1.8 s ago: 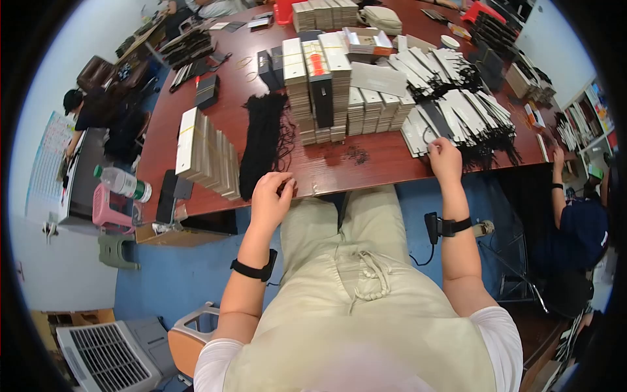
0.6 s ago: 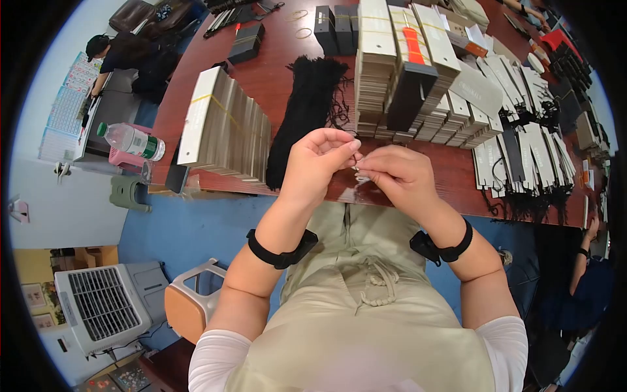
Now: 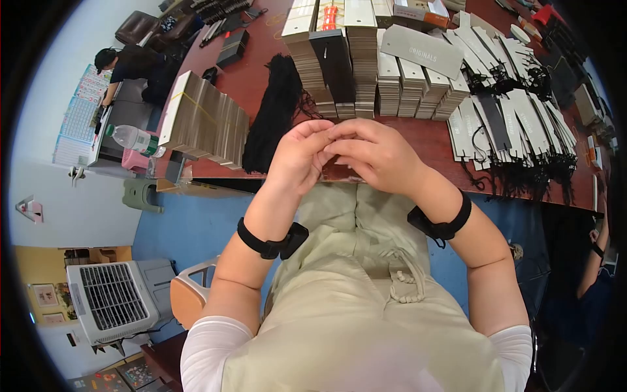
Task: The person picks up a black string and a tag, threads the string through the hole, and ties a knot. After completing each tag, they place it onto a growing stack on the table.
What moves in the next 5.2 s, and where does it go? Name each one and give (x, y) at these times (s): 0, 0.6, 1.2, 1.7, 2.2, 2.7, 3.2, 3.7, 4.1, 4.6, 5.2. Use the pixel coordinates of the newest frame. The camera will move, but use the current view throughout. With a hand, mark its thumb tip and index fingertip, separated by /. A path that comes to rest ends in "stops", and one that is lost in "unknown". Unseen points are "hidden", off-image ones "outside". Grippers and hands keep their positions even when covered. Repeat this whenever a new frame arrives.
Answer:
black string: (309, 142) (317, 149) (301, 163) (324, 145) (326, 166) (327, 185) (322, 186) (324, 184) (335, 145) stops
left hand: (326, 128)/(332, 124) (309, 138)/(311, 135) (281, 113)/(286, 106) (317, 150)/(311, 134) (320, 143)/(337, 134) (334, 152)/(337, 153) (331, 150)/(333, 151) (330, 150)/(332, 151) (331, 151)/(335, 151) (326, 144)/(332, 145) (330, 148)/(335, 148)
right hand: (352, 154)/(335, 149) (325, 157)/(316, 146) (347, 241)/(344, 245) (331, 146)/(326, 137) (335, 142)/(333, 138) (373, 139)/(371, 137) (368, 130)/(361, 125) (352, 137)/(347, 135) (344, 137)/(337, 137) (341, 150)/(337, 138) (339, 138)/(334, 135)

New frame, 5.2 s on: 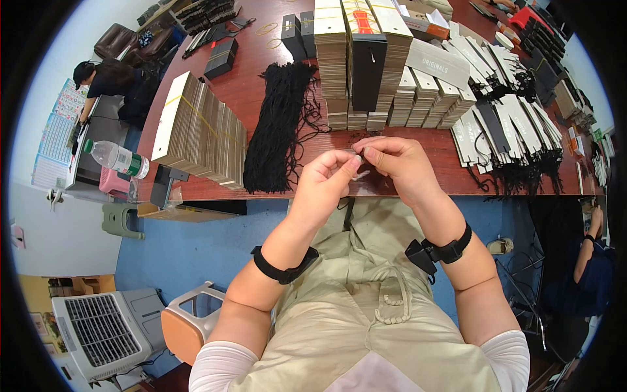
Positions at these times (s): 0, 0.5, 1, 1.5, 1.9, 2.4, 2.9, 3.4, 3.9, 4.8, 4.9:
black string: (361, 156) (362, 162) (351, 185) (370, 157) (366, 159) (365, 157) (364, 165) (364, 166) (363, 167) (361, 168) (362, 173)
left hand: (356, 161)/(359, 161) (360, 168)/(363, 167) (346, 181)/(338, 180) (356, 165)/(356, 165) (357, 164)/(361, 171) (357, 176)/(356, 170) (355, 176)/(355, 171) (350, 168)/(355, 167) (351, 169)/(357, 166) (348, 178)/(349, 173) (349, 179)/(350, 174)
right hand: (367, 150)/(358, 147) (366, 160)/(358, 154) (367, 181)/(363, 174) (367, 170)/(371, 164) (370, 166)/(370, 163) (368, 167)/(373, 165) (369, 162)/(377, 162) (371, 168)/(377, 165) (371, 172)/(376, 168) (379, 164)/(381, 160) (380, 161)/(383, 156)

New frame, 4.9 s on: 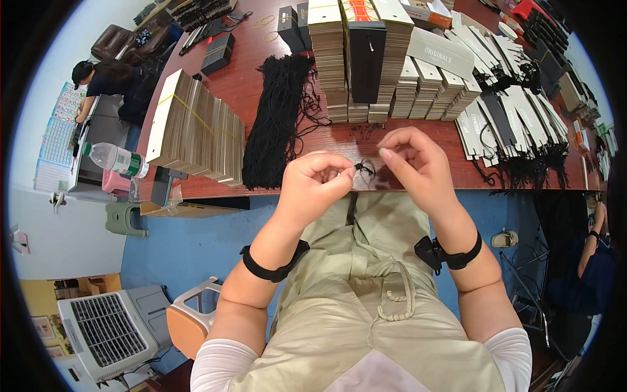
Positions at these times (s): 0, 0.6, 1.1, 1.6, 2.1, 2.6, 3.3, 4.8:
black string: (363, 168) (361, 178) (366, 185) (362, 182) (359, 149) (356, 147) (354, 106) (357, 72)
grey paper hang tag: (442, 53) (442, 53) (442, 53) (442, 53) (439, 49) (438, 47) (383, 80) (386, 79)
left hand: (350, 175)/(351, 169) (347, 181)/(349, 179) (360, 190)/(360, 194) (363, 191)/(356, 176) (355, 163)/(365, 173) (345, 154)/(354, 164) (347, 114)/(363, 119) (344, 87)/(353, 81)
right hand: (383, 156)/(386, 150) (375, 176)/(374, 174) (373, 181)/(373, 176) (385, 191)/(387, 184) (456, 63)/(456, 52) (458, 64)/(458, 58) (400, 95)/(399, 93) (390, 95)/(409, 82)

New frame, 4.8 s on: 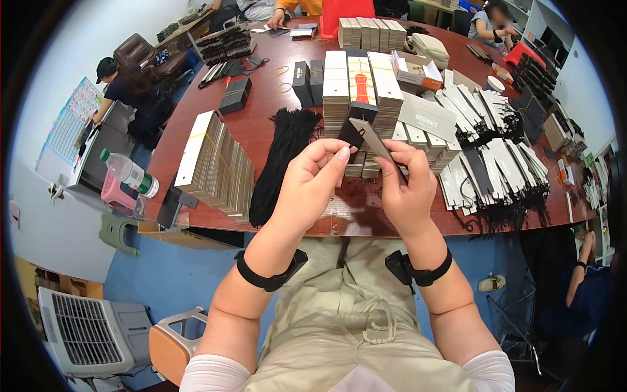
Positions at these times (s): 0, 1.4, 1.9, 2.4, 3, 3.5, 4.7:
black string: (357, 141) (358, 143) (361, 135) (352, 160) (364, 170) (366, 191) (345, 214)
grey paper hang tag: (377, 147) (375, 153) (349, 168) (367, 162) (374, 172) (346, 208) (338, 218)
left hand: (346, 152)/(352, 147) (347, 160)/(349, 159) (349, 161)/(351, 161) (335, 176)/(341, 176) (326, 193)/(322, 187) (333, 197)/(333, 185) (340, 230)/(343, 198)
right hand: (380, 159)/(394, 149) (383, 163)/(389, 161) (371, 137)/(364, 136) (376, 130)/(374, 142) (417, 147)/(403, 140) (360, 196)/(351, 172) (353, 204)/(359, 216)

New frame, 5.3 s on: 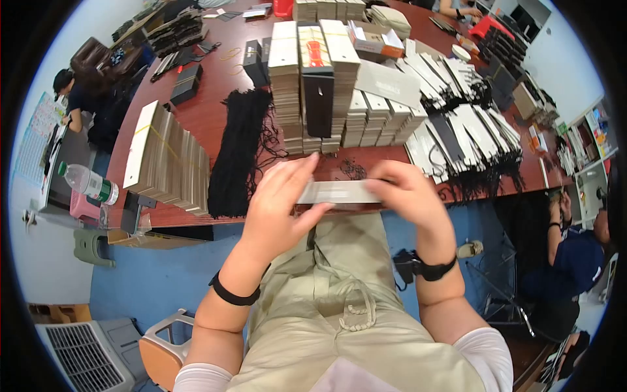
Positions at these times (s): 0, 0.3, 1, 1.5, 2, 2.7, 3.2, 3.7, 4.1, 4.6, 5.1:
grey paper hang tag: (339, 192) (462, 156) hidden hidden hidden hidden hidden hidden hidden hidden hidden
black string: hidden hidden hidden (286, 180) (302, 191) (297, 177) (282, 195) (304, 198) (327, 185) (319, 194) (323, 192)
left hand: (321, 201)/(315, 157) (262, 183)/(260, 175) (272, 172)/(267, 161) (295, 178)/(293, 174) (271, 172)/(274, 173) (193, 193)/(189, 163) (223, 179)/(243, 182) (222, 169)/(241, 170) (318, 200)/(327, 197) (305, 196)/(307, 201) (315, 202)/(314, 198)
right hand: (369, 185)/(373, 188) (478, 171)/(475, 174) (463, 166)/(468, 164) (354, 189)/(349, 170) (329, 180)/(323, 168) (397, 152)/(392, 150) (315, 211)/(297, 186) (381, 176)/(370, 172) (346, 187)/(334, 197) (338, 189)/(330, 186) (332, 184)/(315, 186)

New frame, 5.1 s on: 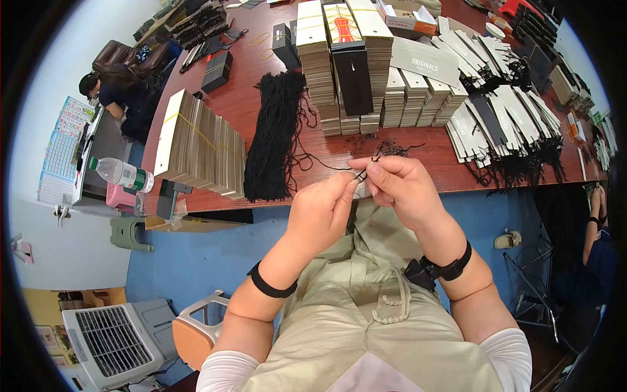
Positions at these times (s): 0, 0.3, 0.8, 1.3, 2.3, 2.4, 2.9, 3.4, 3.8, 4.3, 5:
black string: (362, 174) (361, 175) (365, 168) (354, 166) (349, 169) (341, 170) (326, 164) (333, 167) (338, 166) (339, 159) (349, 165)
left hand: (353, 184)/(352, 180) (351, 188)/(353, 186) (358, 178)/(362, 158) (347, 167)/(349, 169) (329, 162)/(331, 163) (324, 160)/(326, 161) (314, 158)/(318, 158) (318, 157)/(322, 158) (324, 160)/(328, 160) (327, 160)/(331, 161) (346, 170)/(346, 171)
right hand: (370, 165)/(353, 168) (375, 165)/(359, 171) (366, 165)/(352, 164) (366, 163)/(362, 160) (368, 148)/(367, 141) (361, 151)/(361, 144) (344, 156)/(338, 149) (354, 155)/(353, 153) (357, 156)/(356, 153) (348, 164)/(341, 158) (354, 157)/(347, 155)

